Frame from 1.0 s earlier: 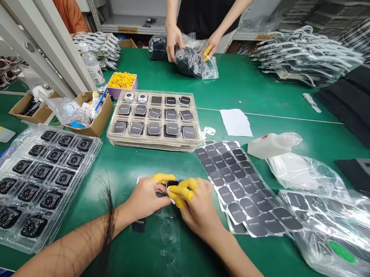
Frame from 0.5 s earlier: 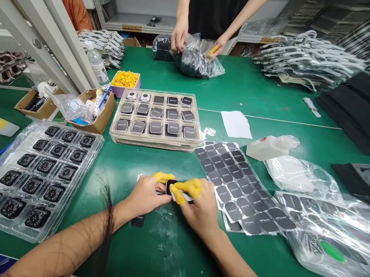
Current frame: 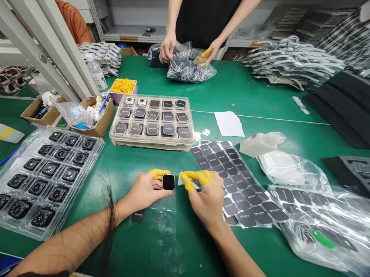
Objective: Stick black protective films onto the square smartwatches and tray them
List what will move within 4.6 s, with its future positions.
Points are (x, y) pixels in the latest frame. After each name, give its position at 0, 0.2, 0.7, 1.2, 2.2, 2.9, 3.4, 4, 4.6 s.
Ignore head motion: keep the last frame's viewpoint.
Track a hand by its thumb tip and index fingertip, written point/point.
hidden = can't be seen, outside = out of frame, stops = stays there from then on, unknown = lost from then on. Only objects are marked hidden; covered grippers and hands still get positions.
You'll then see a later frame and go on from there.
square smartwatch: (168, 182) (169, 180) (153, 166) (154, 166) (152, 162) (162, 173) (167, 183) stops
white wiping cloth: (182, 179) (184, 178) (193, 165) stops
clear backing sheet with black films: (155, 218) (155, 218) (157, 218) (160, 217) (163, 208) stops
black protective film: hidden hidden hidden hidden (154, 183) (182, 205) (172, 183) (169, 184) (169, 183)
left hand: (173, 194)/(171, 179) (172, 191)/(169, 176) (161, 175)/(157, 165) (160, 178)/(155, 161) (159, 173)/(152, 155) (166, 181)/(161, 167) (170, 192)/(169, 186) (170, 192)/(171, 185) (169, 192)/(168, 188)
right hand: (180, 177)/(178, 175) (180, 174)/(179, 171) (157, 197)/(154, 184) (165, 193)/(156, 188) (166, 183)/(163, 178) (183, 197)/(178, 200) (174, 180)/(177, 177) (171, 178)/(172, 176) (170, 179)/(172, 176)

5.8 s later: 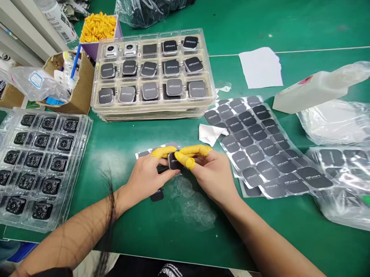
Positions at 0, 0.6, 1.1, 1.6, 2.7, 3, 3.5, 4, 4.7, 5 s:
square smartwatch: (174, 161) (172, 156) (154, 144) (146, 49) stops
square smartwatch: (130, 49) (130, 49) (130, 49) hidden (176, 162) (175, 166) (167, 149) (171, 156) (165, 146) (168, 155)
white wiping cloth: (211, 134) (211, 134) (211, 134) (211, 134) (211, 134) (211, 134) (201, 134) (183, 156) (199, 141) (199, 141)
black protective film: (175, 161) (172, 156) (154, 144) (146, 49) stops
black protective film: (157, 195) (157, 195) (157, 195) (157, 195) (157, 195) (157, 195) (157, 195) (157, 195) (157, 195) (154, 182)
left hand: (178, 171)/(175, 167) (176, 169)/(172, 150) (173, 160)/(160, 130) (143, 45)/(131, 32) (185, 175)/(178, 174) (183, 178)/(179, 169) (177, 163)/(166, 143) (177, 169)/(171, 148) (174, 163)/(167, 142) (175, 168)/(172, 150)
right hand: (177, 156)/(179, 153) (180, 168)/(174, 146) (170, 174)/(166, 154) (170, 175)/(164, 157) (182, 164)/(177, 154) (185, 166)/(182, 164) (201, 138)/(202, 131) (176, 155)/(173, 154) (175, 181)/(168, 168) (164, 179)/(158, 175)

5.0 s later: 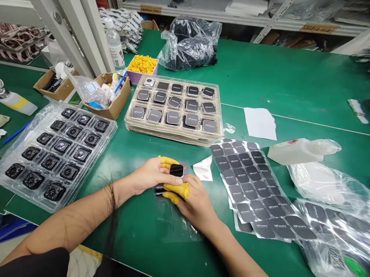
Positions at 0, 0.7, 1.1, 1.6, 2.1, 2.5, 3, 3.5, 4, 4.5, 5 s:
square smartwatch: (176, 170) (176, 168) (174, 165) (175, 162) (182, 178) (183, 179) (182, 179) (182, 178) (180, 174) (164, 102) (164, 81)
square smartwatch: (149, 82) (149, 82) (149, 82) (149, 82) (149, 82) (149, 82) (149, 82) (149, 82) (149, 82) (149, 82) (164, 105)
clear backing sheet with black films: (177, 203) (177, 211) (174, 204) (188, 206) stops
black protective film: (160, 190) (161, 202) (159, 198) (160, 206) (191, 183) (186, 180) (184, 179) (182, 179) (179, 174) (163, 103) (164, 81)
left hand: (183, 182)/(181, 167) (182, 179)/(180, 166) (183, 176)/(180, 167) (182, 175)/(180, 163) (181, 189)/(183, 172) (181, 189)/(183, 177) (180, 189)/(179, 186) (181, 189)/(180, 184) (184, 187)/(179, 169) (171, 117)/(163, 96) (150, 86)/(148, 77)
right hand: (168, 191)/(164, 186) (164, 198)/(162, 191) (176, 189)/(160, 187) (180, 203)/(169, 209) (193, 178)/(190, 174) (188, 177)/(186, 174) (188, 176)/(186, 173) (189, 175)/(189, 171) (183, 187)/(183, 167) (175, 186)/(173, 170) (177, 184)/(175, 168)

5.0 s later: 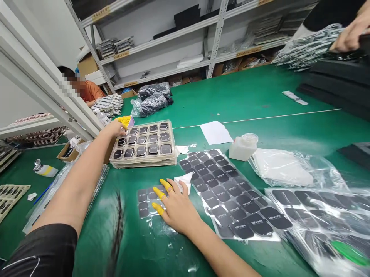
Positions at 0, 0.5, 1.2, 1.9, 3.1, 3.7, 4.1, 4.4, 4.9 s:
square smartwatch: (135, 146) (148, 164) (159, 196) (156, 188) (159, 192) (143, 176) (149, 185) (145, 180) (150, 184)
white wiping cloth: (184, 181) (184, 181) (184, 181) (184, 181) (173, 183) (183, 182) stops
clear backing sheet with black films: (157, 215) (157, 215) (157, 215) (157, 215) (157, 215) (157, 215) (162, 232) (163, 230) (174, 227)
black protective film: hidden hidden hidden hidden hidden (143, 208) (144, 207) (140, 204) (153, 216)
left hand: (128, 136)/(126, 131) (151, 170)/(146, 162) (163, 206)/(162, 189) (160, 198)/(158, 183) (161, 203)/(160, 189) (146, 182)/(147, 175) (151, 193)/(153, 182) (148, 188)/(148, 176) (155, 193)/(152, 181)
right hand: (154, 203)/(154, 190) (166, 189)/(164, 180) (162, 194)/(159, 191) (168, 205)/(169, 200) (164, 187)/(166, 188) (148, 210)/(145, 196) (153, 202)/(150, 201) (154, 204)/(144, 206) (159, 207)/(155, 208)

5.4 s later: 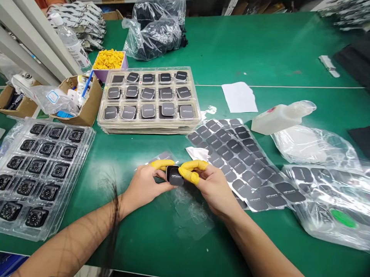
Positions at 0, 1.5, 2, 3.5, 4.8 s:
square smartwatch: (173, 174) (173, 175) (169, 167) (171, 172) (111, 75)
white wiping cloth: (198, 154) (198, 154) (198, 154) (177, 178) (208, 158)
black protective film: (176, 178) (173, 175) (169, 167) (171, 171) (111, 75)
left hand: (176, 185)/(172, 181) (177, 185)/(170, 181) (174, 183)/(169, 163) (173, 185)/(171, 169) (120, 86)/(115, 71)
right hand: (181, 174)/(181, 170) (184, 169)/(188, 156) (173, 186)/(167, 168) (174, 171)/(174, 170) (166, 173)/(162, 165)

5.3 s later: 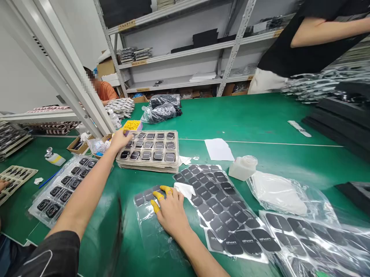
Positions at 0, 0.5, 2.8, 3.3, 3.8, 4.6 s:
square smartwatch: (150, 135) (150, 135) (150, 135) (150, 135) (148, 136) (163, 125)
square smartwatch: (141, 135) (141, 135) (141, 135) (141, 135) (138, 136) (154, 125)
square smartwatch: (132, 135) (132, 135) (132, 135) (132, 135) (130, 136) (145, 124)
black protective film: (150, 135) (150, 135) (150, 135) (150, 135) (148, 136) (163, 125)
black protective film: (141, 135) (141, 135) (141, 135) (141, 135) (138, 136) (154, 125)
black protective film: (132, 135) (132, 135) (132, 135) (132, 135) (130, 136) (145, 124)
stack of beige watch trays: (149, 149) (149, 149) (149, 149) (145, 149) (152, 152) (163, 139)
left hand: (134, 139)/(128, 133) (142, 219)/(136, 201) unknown
right hand: (156, 201)/(155, 194) (159, 201)/(164, 186) (161, 214)/(160, 202) (172, 186)/(174, 174) (178, 147)/(176, 151) (192, 152)/(193, 148)

